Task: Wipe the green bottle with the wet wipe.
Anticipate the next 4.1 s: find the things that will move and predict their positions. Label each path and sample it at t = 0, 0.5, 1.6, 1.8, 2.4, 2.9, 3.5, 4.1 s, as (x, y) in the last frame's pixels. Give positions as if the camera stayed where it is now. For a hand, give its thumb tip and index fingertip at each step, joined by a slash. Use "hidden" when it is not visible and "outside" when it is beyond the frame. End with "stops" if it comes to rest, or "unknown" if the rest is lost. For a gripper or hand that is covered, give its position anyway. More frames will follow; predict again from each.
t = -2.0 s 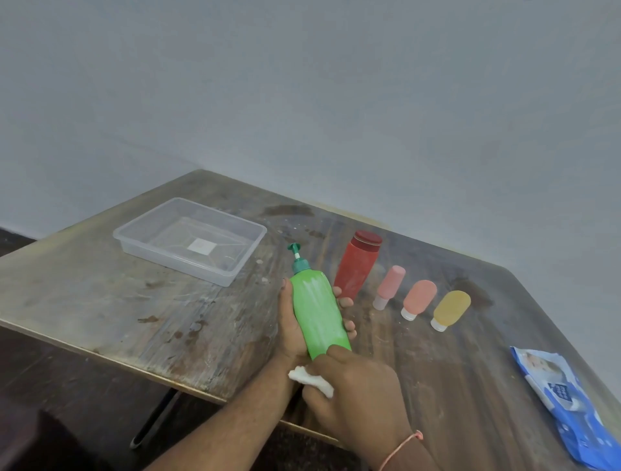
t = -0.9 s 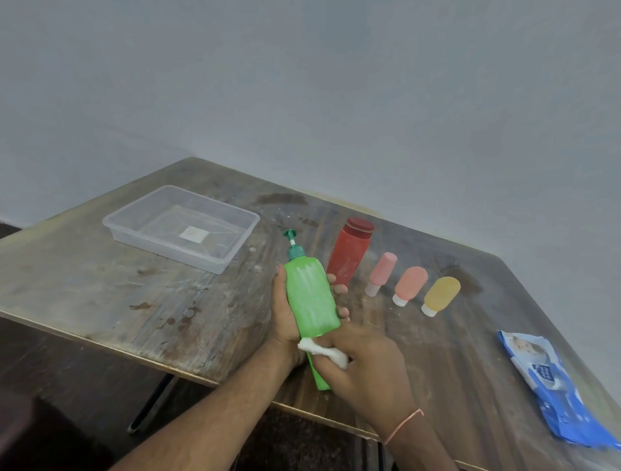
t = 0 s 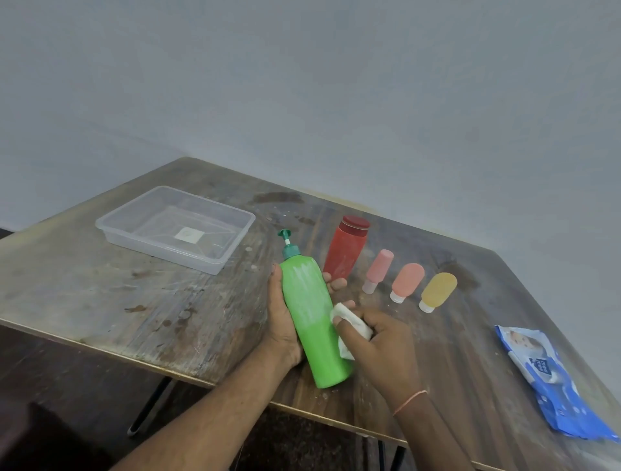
white wet wipe: (351, 324) (351, 317) (340, 306) (322, 337) (321, 317) (312, 331) (319, 305) (311, 323)
right hand: (338, 320)/(343, 327) (339, 313)/(341, 318) (329, 309)/(329, 310) (312, 341)/(315, 338) (311, 315)/(314, 316) (303, 329)/(306, 330) (311, 302)/(311, 305) (300, 319)/(302, 322)

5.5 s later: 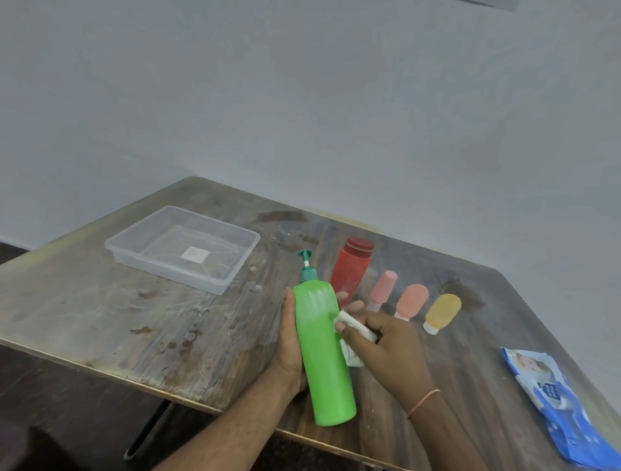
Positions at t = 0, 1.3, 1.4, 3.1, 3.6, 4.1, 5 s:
white wet wipe: (354, 330) (345, 320) (352, 311) (328, 318) (304, 332) (309, 418) (345, 284)
left hand: (292, 292)/(343, 304) (294, 292)/(341, 301) (300, 290)/(344, 303) (313, 288)/(345, 305) unknown
right hand: (342, 325)/(345, 335) (348, 325)/(337, 315) (353, 314)/(347, 309) (327, 320)/(318, 314) (320, 342)/(304, 332) (319, 416)/(313, 422) (354, 296)/(344, 274)

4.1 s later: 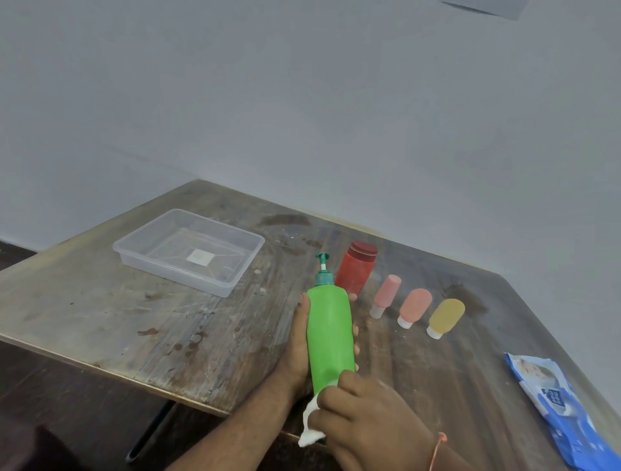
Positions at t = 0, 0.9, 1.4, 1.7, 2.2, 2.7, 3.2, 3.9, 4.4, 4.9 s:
green pump bottle: (331, 348) (334, 350) (332, 348) (337, 351) (373, 371) (396, 365) (408, 372) (402, 360) (395, 347) (391, 341)
white wet wipe: (313, 421) (350, 288) (355, 349) (371, 405) (396, 305) (430, 314) (439, 315) (435, 312) (428, 302) (412, 301)
left hand: (309, 300)/(338, 313) (313, 298)/(349, 309) (328, 300)/(353, 297) (324, 303)/(355, 292) (383, 330)/(385, 319) (408, 346)/(392, 280) (414, 340)/(433, 297) (414, 343)/(412, 284) (391, 324)/(412, 283) (396, 318)/(406, 295)
right hand: (324, 419)/(318, 425) (359, 300)/(349, 278) (356, 361)/(349, 346) (359, 412)/(352, 388) (393, 311)/(382, 309) (391, 316)/(404, 312) (417, 320)/(412, 291) (399, 312)/(409, 293) (407, 304)/(410, 285) (417, 324)/(419, 307)

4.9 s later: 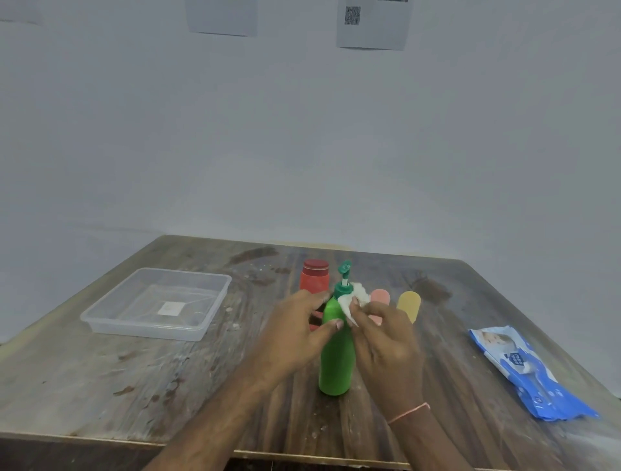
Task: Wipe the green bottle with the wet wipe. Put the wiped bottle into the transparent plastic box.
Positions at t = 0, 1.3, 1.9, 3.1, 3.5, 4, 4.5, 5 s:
green pump bottle: (338, 340) (340, 338) (325, 332) (277, 287) stops
white wet wipe: (353, 301) (367, 328) (337, 382) (327, 370) (359, 363) (507, 402) (518, 411) (518, 411)
left hand: (342, 319)/(347, 297) (337, 316)/(342, 287) (328, 369)/(314, 333) (278, 325)/(264, 294) (303, 372)/(286, 328) (307, 390)/(296, 351) (309, 401)/(305, 363) (306, 410)/(302, 370)
right hand: (362, 320)/(360, 305) (371, 336)/(365, 313) (328, 377)/(339, 381) (326, 375)/(324, 374) (362, 373)/(355, 365) (539, 442)/(527, 422) (349, 401)/(348, 362) (330, 418)/(340, 378)

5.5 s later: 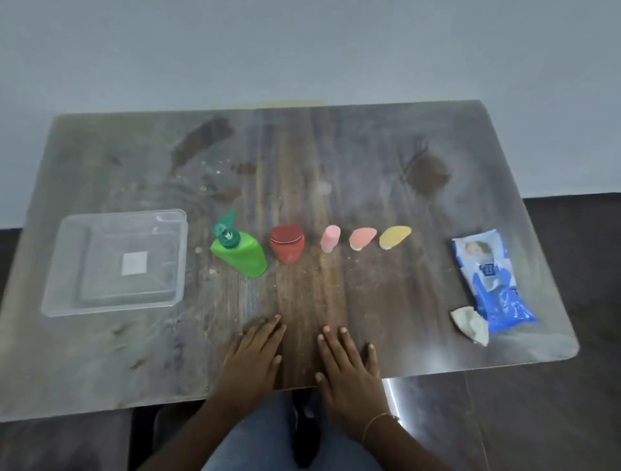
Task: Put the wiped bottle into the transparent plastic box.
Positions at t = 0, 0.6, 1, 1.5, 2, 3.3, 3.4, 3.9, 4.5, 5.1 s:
green pump bottle: (241, 252) (241, 252) (239, 247) (89, 246) (3, 286) stops
red bottle: (287, 244) (287, 244) (288, 245) (209, 240) (80, 279) (61, 292) stops
small pink squeeze bottle: (330, 238) (330, 238) (330, 238) (330, 238) (330, 238) (330, 238) (330, 238) (330, 238) (334, 236) (218, 238)
small coral squeeze bottle: (362, 238) (362, 238) (362, 238) (362, 238) (362, 238) (362, 238) (362, 238) (362, 238) (362, 237) (290, 238)
left hand: (277, 358)/(281, 329) (235, 271)/(223, 221) (227, 252)/(219, 236) (69, 258)/(35, 246) outside outside outside (233, 274)/(243, 235) (334, 239)/(336, 232) (219, 240)/(213, 227)
right hand: (320, 379)/(324, 340) (305, 267)/(302, 228) (297, 252)/(288, 233) (219, 246)/(193, 222) (75, 274)/(39, 268) (62, 285)/(40, 260) (75, 284)/(52, 256) (263, 254)/(253, 220) (373, 240)/(367, 224) (307, 239)/(297, 235)

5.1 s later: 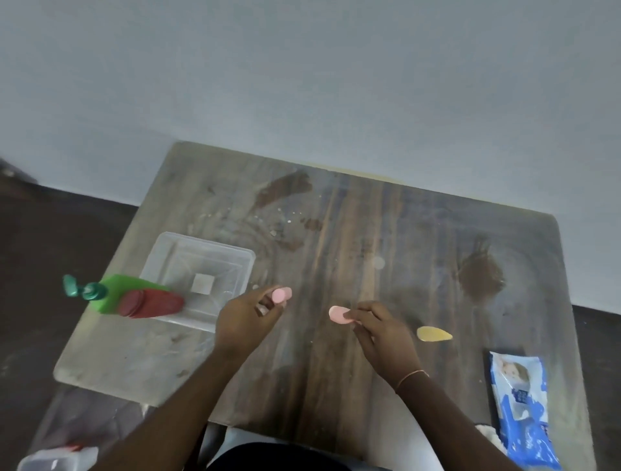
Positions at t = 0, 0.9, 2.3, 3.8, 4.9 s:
small pink squeeze bottle: (279, 295) (179, 309) stops
small coral squeeze bottle: (341, 315) (199, 314) hidden (197, 309) (197, 309)
small yellow squeeze bottle: (434, 334) (434, 334) (434, 334) (402, 325) (214, 317)
left hand: (283, 303)/(280, 288) (175, 310)/(170, 305) (199, 323)/(190, 301) (405, 323)/(407, 312) (193, 313)/(200, 305)
right hand: (356, 325)/(348, 317) (205, 315)/(196, 316) (227, 311)/(216, 297) (418, 333)/(417, 326) (214, 312)/(216, 313)

